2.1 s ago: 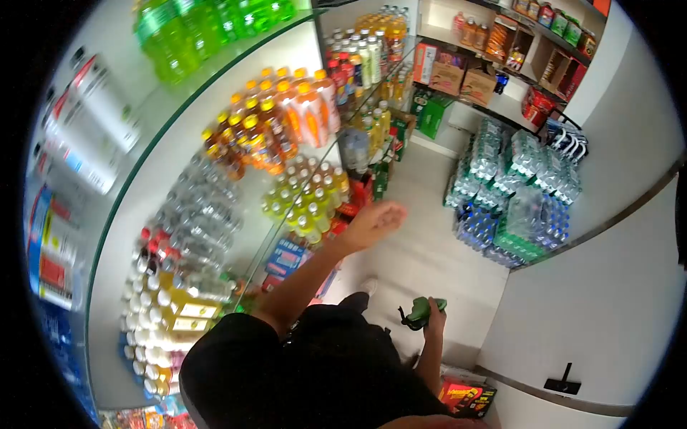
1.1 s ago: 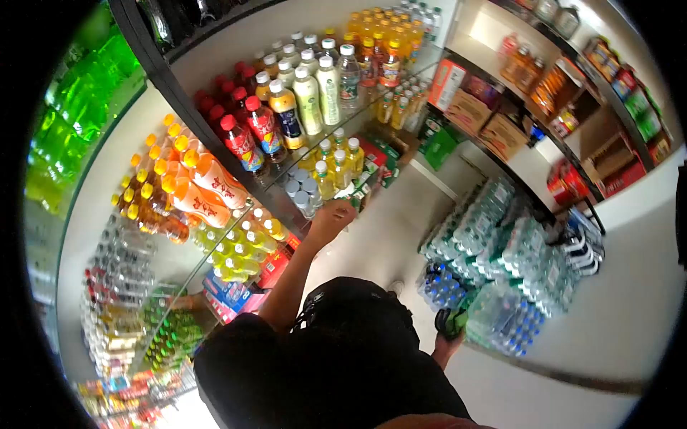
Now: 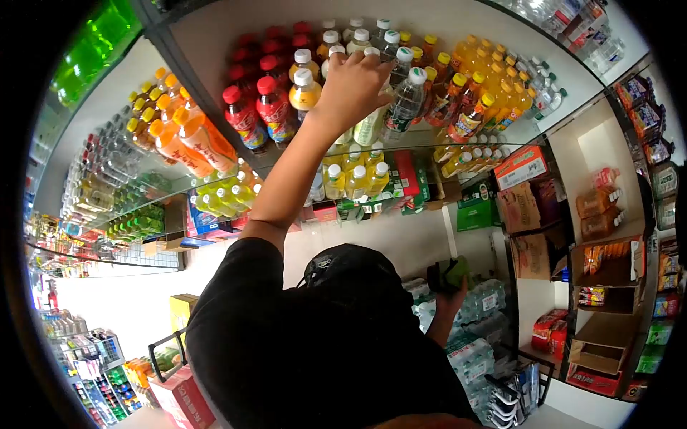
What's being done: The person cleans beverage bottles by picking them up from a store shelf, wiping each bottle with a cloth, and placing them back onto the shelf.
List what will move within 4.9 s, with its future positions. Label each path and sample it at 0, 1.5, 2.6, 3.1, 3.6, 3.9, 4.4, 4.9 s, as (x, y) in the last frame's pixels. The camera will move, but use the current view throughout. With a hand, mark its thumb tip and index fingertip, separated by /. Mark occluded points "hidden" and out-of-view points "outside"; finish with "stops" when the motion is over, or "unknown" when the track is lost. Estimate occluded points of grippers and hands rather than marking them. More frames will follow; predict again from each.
green cleaning cloth: (450, 275) (474, 245) (465, 266) (484, 254) (446, 272) (477, 243) (460, 264) (464, 254)
pale green drink bottle with white cap: (369, 113) (413, 239) (403, 233) (413, 224) (422, 226) (404, 222) (390, 213) (399, 217)
left hand: (391, 93)/(390, 64) (420, 209)/(445, 197) (425, 221)/(428, 191) (435, 210)/(437, 191) (447, 224)/(447, 187) (416, 211)/(431, 193) (411, 209)/(418, 201) (404, 208)/(423, 206)
right hand: (465, 277)/(458, 267) (470, 249)/(471, 230) (462, 275)/(455, 261) (480, 265)/(475, 238) (471, 239)/(443, 238) (476, 245)/(461, 231) (457, 271)/(460, 258) (457, 272)/(460, 264)

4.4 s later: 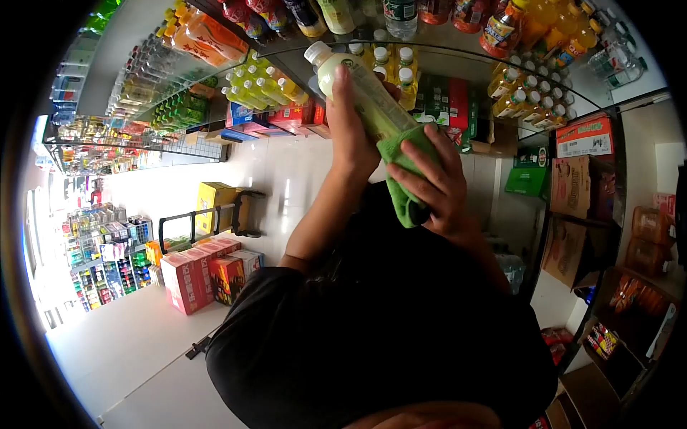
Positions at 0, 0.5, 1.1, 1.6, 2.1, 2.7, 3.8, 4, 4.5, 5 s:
green cleaning cloth: (406, 172) (414, 159) (414, 163) (459, 133) (407, 159) (441, 143) (434, 110) (432, 107) (421, 102) (412, 104)
pale green drink bottle with white cap: (365, 102) (388, 116) (375, 91) (426, 127) (383, 89) (327, 48) outside outside outside outside
left hand: (334, 74)/(367, 76) (348, 82)/(385, 88) (358, 95)/(367, 75) (441, 152)/(417, 104) (374, 85)/(365, 70) (316, 25)/(302, 24) (368, 2)/outside (368, 26)/(336, 6) (365, 27)/(347, 14) (364, 25)/(348, 15)
right hand: (404, 184)/(400, 159) (400, 183)/(397, 166) (411, 167)/(413, 137) (450, 151)/(466, 103) (401, 193)/(395, 156) (449, 144)/(453, 122) (449, 105)/(449, 91) (445, 101)/(444, 89) (432, 94)/(432, 85) (422, 96)/(422, 87)

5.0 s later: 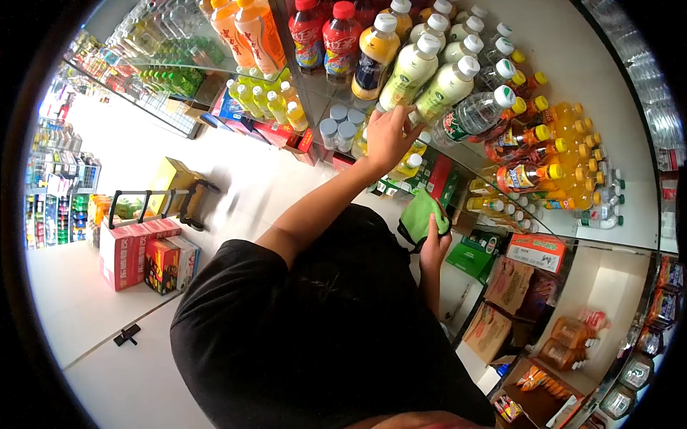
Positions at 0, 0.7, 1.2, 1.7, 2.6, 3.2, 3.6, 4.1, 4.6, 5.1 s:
green cleaning cloth: (422, 217) (422, 220) (422, 226) (420, 222) (422, 227) (422, 207) (428, 242) (437, 253) (399, 229) (319, 171)
pale green drink bottle with white cap: (409, 74) (409, 74) (409, 74) (409, 74) (391, 91) (393, 212) (395, 237) (394, 246) (369, 217) (328, 185)
left hand: (420, 127)/(413, 110) (423, 127)/(419, 99) (430, 127)/(417, 104) (412, 115)/(390, 89) (396, 121)/(371, 87) (393, 193)/(414, 198) (397, 217)/(419, 224) (401, 240)/(416, 233) (362, 195)/(393, 193) (308, 162)/(339, 164)
right hand: (434, 216)/(436, 204) (433, 218)/(434, 209) (434, 225)/(435, 216) (434, 218)/(435, 209) (434, 226)/(436, 216) (413, 224)/(427, 188) (421, 258)/(426, 224) (426, 267)/(437, 237) (396, 244)/(394, 210) (320, 185)/(314, 142)

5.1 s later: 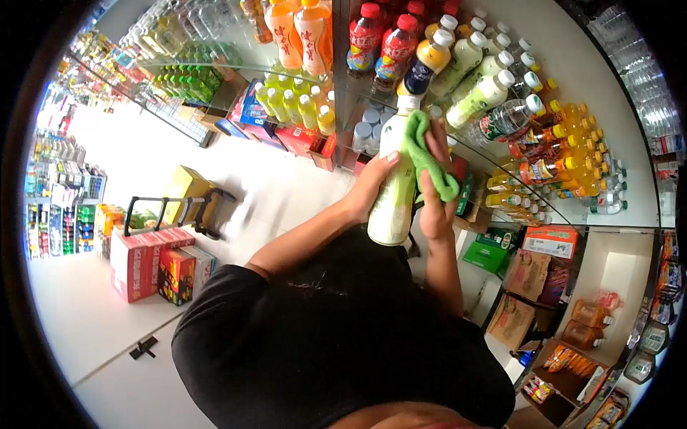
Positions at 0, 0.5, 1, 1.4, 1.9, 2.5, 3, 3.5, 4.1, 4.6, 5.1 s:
green cleaning cloth: (427, 157) (396, 140) (395, 130) (351, 202) (356, 209) (377, 212) (385, 222) (388, 216) (404, 200) (397, 198) (412, 203)
pale green drink bottle with white cap: (396, 177) (376, 149) (368, 152) (351, 147) (344, 150) (324, 158) (355, 201) (360, 198) (365, 195) (361, 138) (386, 128)
left hand: (394, 153)/(413, 157) (370, 120)/(390, 122) (360, 121)/(383, 122) (336, 120)/(372, 130) (324, 119)/(358, 122) (304, 140)/(354, 125) (348, 234)/(379, 163) (369, 238)/(395, 163) (375, 228)/(377, 135) (384, 153)/(348, 97) (407, 130)/(359, 90)
right hand: (430, 168)/(421, 132) (392, 150)/(401, 118) (388, 143)/(396, 110) (349, 216)/(342, 188) (348, 227)/(350, 183) (385, 213)/(373, 183) (384, 236)/(402, 170) (389, 225)/(393, 170) (394, 200)/(395, 178) (389, 211)/(403, 181) (420, 207)/(420, 190)

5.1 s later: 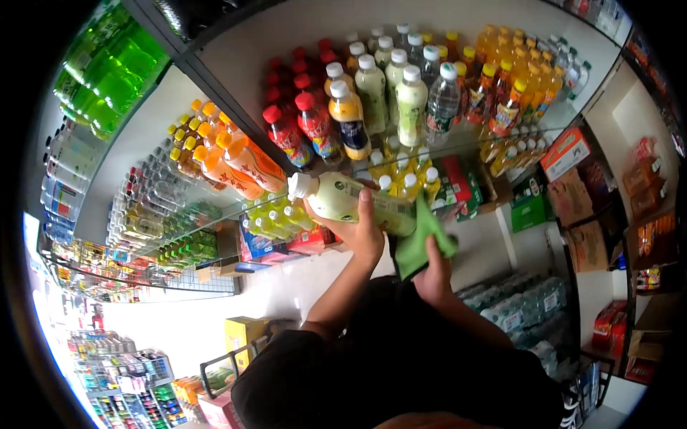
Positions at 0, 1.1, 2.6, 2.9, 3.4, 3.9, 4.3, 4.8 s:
green cleaning cloth: (422, 238) (445, 249) (430, 253) (433, 252) (428, 253) (422, 254) stops
pale green drink bottle with white cap: (350, 203) (388, 144) (383, 117) (381, 112) stops
yellow juice bottle with navy label: (350, 121) (350, 121) (350, 121) (350, 121) (350, 121) (348, 116) (349, 117) (358, 152)
left hand: (366, 192)/(309, 187) (404, 161)/(379, 119) (388, 158)/(370, 144) (390, 150)/(372, 136) (390, 148)/(372, 136) (364, 145)/(331, 138) (362, 138)/(334, 136) (365, 167)/(336, 158)
right hand: (429, 238)/(421, 222) (461, 243)/(448, 236) (447, 243)/(430, 240) (449, 242)/(434, 239) (445, 241)/(429, 239) (438, 241)/(424, 239) stops

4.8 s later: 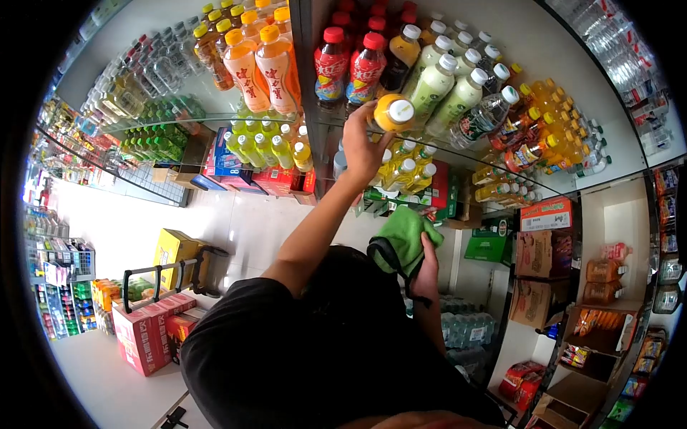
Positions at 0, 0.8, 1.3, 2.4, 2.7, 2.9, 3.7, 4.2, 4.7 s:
green cleaning cloth: (405, 238) (429, 199) (413, 207) (379, 218) (366, 234) (401, 198) (372, 254) (424, 222) (436, 231)
yellow juice bottle with navy label: (391, 115) (399, 198) (397, 201) (377, 188) (362, 185) (376, 206) (359, 174) (389, 214) (396, 215)
left hand: (393, 132)/(372, 109) (384, 194)/(399, 178) (384, 193)/(401, 181) (357, 192)/(382, 185) (353, 190)/(372, 182) (369, 202)/(385, 190) (342, 179)/(376, 183) (387, 220)/(392, 188) (403, 247)/(392, 186)
right hand: (425, 235)/(412, 227) (421, 215)/(424, 177) (412, 224)/(413, 188) (402, 256)/(376, 209) (394, 275)/(361, 222) (397, 222)/(394, 181) (390, 289)/(367, 249) (410, 241)/(411, 201) (423, 230)/(421, 199)

